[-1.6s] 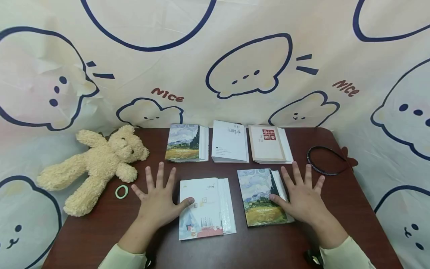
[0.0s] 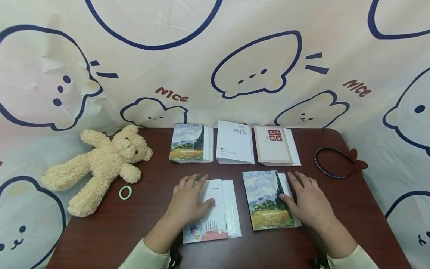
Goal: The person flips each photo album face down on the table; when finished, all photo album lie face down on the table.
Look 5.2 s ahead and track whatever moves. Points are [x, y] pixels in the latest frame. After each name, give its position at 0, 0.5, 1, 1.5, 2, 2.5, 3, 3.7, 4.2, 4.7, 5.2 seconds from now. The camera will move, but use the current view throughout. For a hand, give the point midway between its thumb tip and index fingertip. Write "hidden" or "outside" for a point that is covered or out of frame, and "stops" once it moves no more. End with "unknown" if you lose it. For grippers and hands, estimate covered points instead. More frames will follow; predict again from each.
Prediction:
landscape painting photo album with green spine: [271, 200] [271, 200] [269, 200] [269, 200] [269, 200] [268, 199] [265, 197] [262, 196] [259, 195] [254, 193] [250, 191]
left hand: [206, 187] [223, 189] [240, 197] [248, 198] [249, 197] [248, 195] [242, 192] [241, 189] [239, 187] [239, 186] [241, 183]
right hand: [281, 184] [276, 188] [272, 192] [271, 195] [270, 196] [269, 196] [267, 195] [261, 196] [258, 195] [255, 193] [252, 192]

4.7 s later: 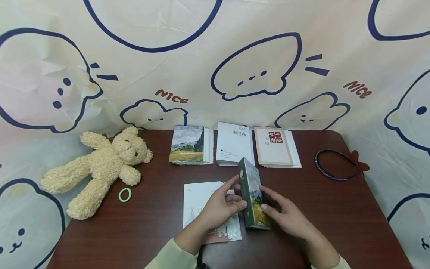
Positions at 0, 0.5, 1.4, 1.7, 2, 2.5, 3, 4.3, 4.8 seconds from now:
landscape painting photo album with green spine: [254, 195] [250, 194] [256, 194] [262, 194] [267, 195] [272, 195] [276, 196] stops
left hand: [239, 189] [241, 186] [246, 186] [251, 189] [256, 193] [261, 201] [264, 211] [266, 216] [263, 213]
right hand: [255, 195] [252, 195] [259, 192] [266, 190] [272, 189] [279, 189] [288, 189] [294, 197] [292, 198]

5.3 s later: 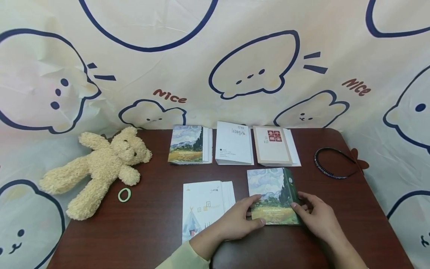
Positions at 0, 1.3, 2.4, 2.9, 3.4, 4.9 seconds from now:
white photo album with tent illustration and blue spine: [210, 211] [210, 211] [210, 211] [211, 211] [210, 212] [201, 204]
left hand: [259, 207] [232, 196] [196, 197] [187, 197] [187, 200] [179, 191]
right hand: [290, 198] [266, 191] [228, 198] [217, 202] [215, 203] [206, 201]

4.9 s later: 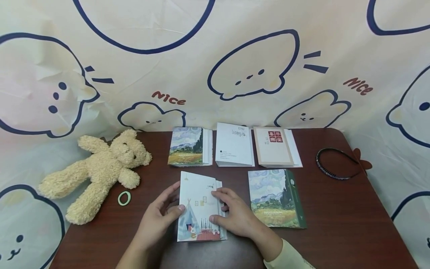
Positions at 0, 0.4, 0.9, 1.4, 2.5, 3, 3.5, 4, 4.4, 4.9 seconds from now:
white photo album with tent illustration and blue spine: [201, 208] [201, 206] [201, 206] [199, 204] [201, 203] [209, 202] [215, 202] [219, 203] [216, 203] [208, 202]
left hand: [179, 194] [177, 195] [180, 196] [182, 194] [193, 191] [201, 191] [210, 191] [216, 191] [214, 192] [209, 192]
right hand: [207, 204] [207, 203] [206, 204] [202, 204] [203, 201] [210, 197] [219, 192] stops

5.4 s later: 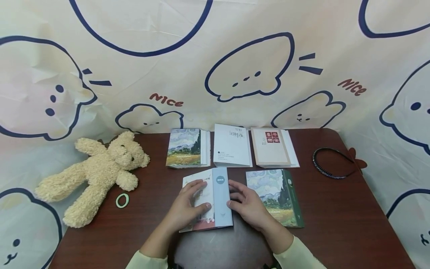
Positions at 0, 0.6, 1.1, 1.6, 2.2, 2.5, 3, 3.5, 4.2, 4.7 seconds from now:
left hand: [204, 194] [204, 192] [201, 192] [195, 188] [180, 177] [170, 170] [162, 161] [164, 157] [166, 155] [159, 156]
right hand: [223, 191] [225, 192] [226, 192] [224, 188] [211, 179] [205, 171] [192, 166] [188, 159] [188, 159] [183, 159]

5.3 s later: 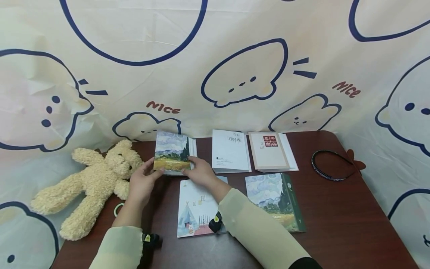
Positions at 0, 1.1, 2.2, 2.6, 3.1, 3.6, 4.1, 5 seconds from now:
left hand: [154, 161] [159, 156] [162, 155] [160, 155] [164, 158] [170, 162] [170, 162] [165, 164]
right hand: [181, 162] [173, 165] [170, 158] [169, 154] [173, 151] [178, 151] [182, 153] [183, 159]

